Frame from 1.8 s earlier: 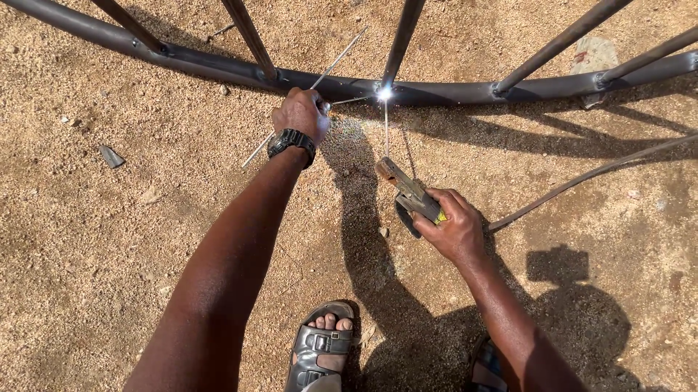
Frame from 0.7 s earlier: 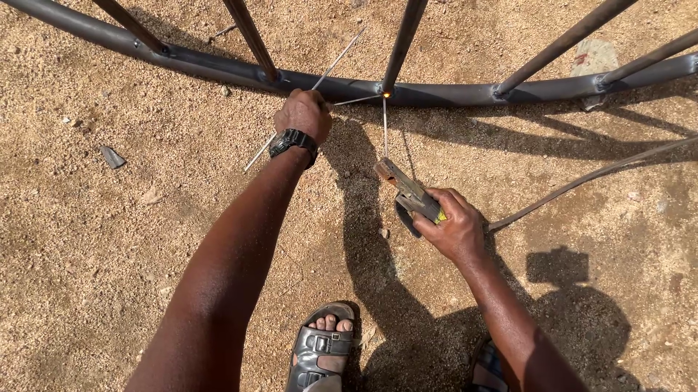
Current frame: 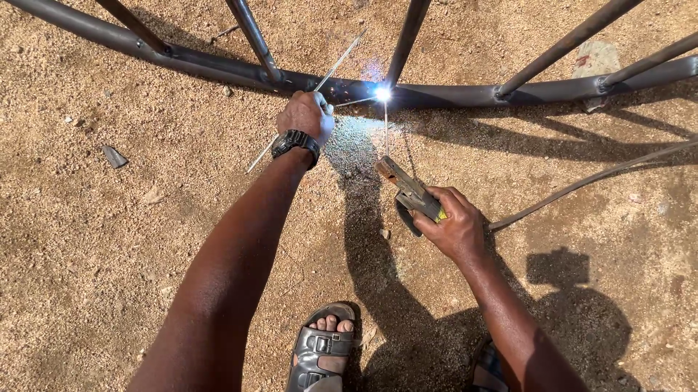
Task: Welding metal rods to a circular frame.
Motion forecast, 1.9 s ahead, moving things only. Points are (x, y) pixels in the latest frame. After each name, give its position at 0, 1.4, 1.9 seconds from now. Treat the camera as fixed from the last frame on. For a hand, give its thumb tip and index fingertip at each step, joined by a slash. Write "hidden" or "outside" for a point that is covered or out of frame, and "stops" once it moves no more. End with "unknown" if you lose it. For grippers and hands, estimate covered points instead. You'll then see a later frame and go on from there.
bunch of thin welding rods: (309, 101) (296, 123) (245, 219)
left hand: (330, 109)/(323, 109) (311, 138)/(309, 142) (262, 227)/(260, 225)

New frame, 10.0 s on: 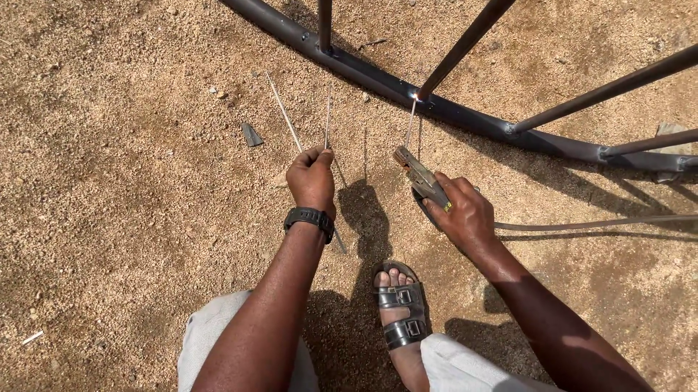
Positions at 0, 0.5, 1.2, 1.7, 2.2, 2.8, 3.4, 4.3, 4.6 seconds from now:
right hand: (428, 206)/(439, 175) (434, 204)/(445, 177) (433, 205)/(446, 177) (439, 209)/(448, 181) stops

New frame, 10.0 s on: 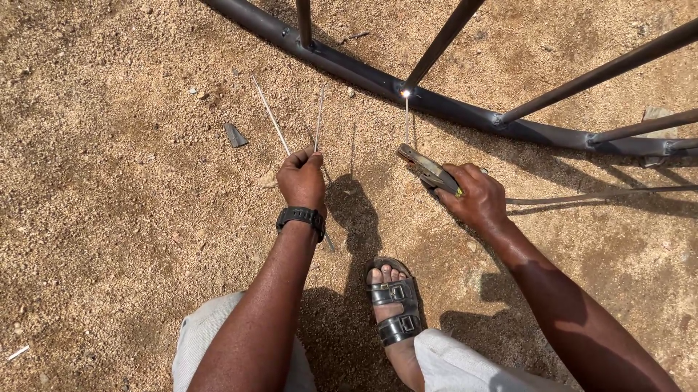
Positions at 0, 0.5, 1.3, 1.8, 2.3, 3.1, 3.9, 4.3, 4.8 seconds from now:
welding electrode holder with electrode: (432, 172) (431, 172) (432, 171) (431, 170) (432, 170) (432, 168) (428, 181) (406, 158) (355, 122)
bunch of thin welding rods: (293, 158) (292, 156) (293, 157) (292, 158) (290, 159) (291, 158) (284, 148) (274, 155) (277, 160)
left hand: (317, 158)/(313, 150) (316, 155)/(313, 149) (316, 156)/(312, 150) (317, 157)/(312, 151) (314, 156)/(310, 150) (315, 157)/(310, 150) (308, 140)/(304, 134) (294, 137)/(290, 132) (281, 146)/(286, 145)
right hand: (437, 193)/(445, 167) (436, 195)/(446, 169) (437, 193)/(446, 167) (436, 193)/(446, 165) (436, 193)/(446, 167) (437, 191)/(447, 164) (438, 202)/(442, 164) (413, 184)/(421, 143) (356, 152)/(370, 121)

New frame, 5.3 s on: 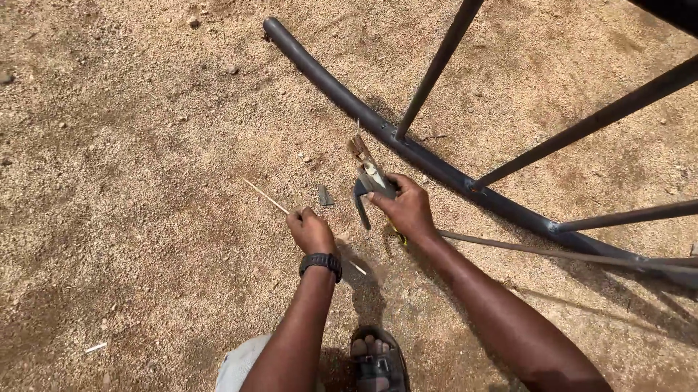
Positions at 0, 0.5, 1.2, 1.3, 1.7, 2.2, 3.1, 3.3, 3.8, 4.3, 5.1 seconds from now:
welding electrode holder with electrode: (374, 179) (387, 185) (387, 182) (387, 182) (390, 181) (390, 183) (392, 181) (391, 180) (407, 178) (410, 179) (408, 173)
bunch of thin welding rods: (301, 221) (247, 216) (246, 216) (246, 216) (246, 216) (246, 215) (249, 216) (258, 213) (381, 207) (407, 187) (403, 186)
left hand: (306, 212)/(307, 208) (258, 209)/(258, 205) (261, 210)/(258, 206) (262, 209)/(259, 206) (261, 208)/(259, 206) (261, 208)/(258, 205) (266, 207)/(264, 205) (276, 207)/(275, 204) (387, 193)/(387, 189) (405, 178)/(409, 175) (403, 182)/(408, 175)
right hand: (372, 197)/(384, 177) (387, 202)/(400, 180) (388, 202)/(401, 182) (389, 202)/(402, 181) (390, 199)/(404, 181) (392, 203)/(404, 181) (394, 201)/(406, 181) (394, 200)/(405, 178) (415, 197)/(419, 171) (418, 198)/(422, 171) (418, 190)/(422, 165)

